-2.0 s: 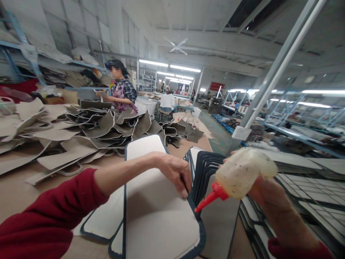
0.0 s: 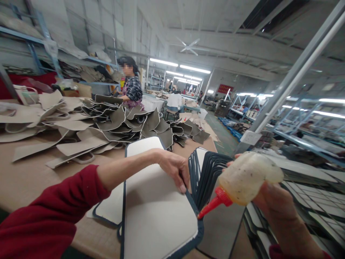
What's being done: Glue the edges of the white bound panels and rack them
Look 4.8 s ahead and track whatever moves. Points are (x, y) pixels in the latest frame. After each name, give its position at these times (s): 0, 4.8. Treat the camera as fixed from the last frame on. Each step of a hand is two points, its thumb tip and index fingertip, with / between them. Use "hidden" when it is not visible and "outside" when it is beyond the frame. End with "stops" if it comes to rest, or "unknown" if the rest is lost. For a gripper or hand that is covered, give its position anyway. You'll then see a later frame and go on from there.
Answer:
glue squeeze bottle with red nozzle: (245, 179) (262, 214)
left hand: (184, 202)/(188, 199) (174, 159)/(166, 162)
right hand: (262, 177)/(243, 158) (271, 219)/(279, 211)

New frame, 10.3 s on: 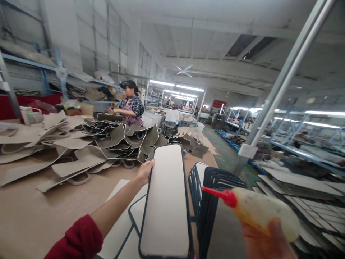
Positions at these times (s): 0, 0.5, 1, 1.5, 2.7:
glue squeeze bottle with red nozzle: (259, 211) (246, 182) (257, 215) hidden (268, 227)
white panel with dark bound edge: (167, 200) (164, 206) (167, 185) (187, 184) (170, 194)
left hand: (159, 159)/(155, 165) (169, 160)/(163, 167) (149, 158)/(151, 158) (161, 179)/(166, 172) (179, 179)/(187, 169)
right hand: (276, 215)/(265, 198) (251, 186)/(255, 173) (269, 216)/(253, 203) unknown

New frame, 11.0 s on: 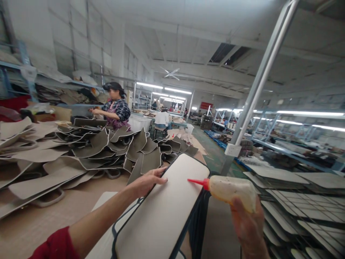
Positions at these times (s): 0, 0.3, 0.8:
glue squeeze bottle with red nozzle: (231, 191) (205, 234) (209, 233)
white panel with dark bound edge: (163, 209) (168, 204) (174, 207)
left hand: (170, 182)/(174, 169) (170, 182)/(175, 167) (175, 186)/(182, 169)
right hand: (234, 194)/(241, 185) (222, 235)/(224, 207) (226, 229)/(231, 205)

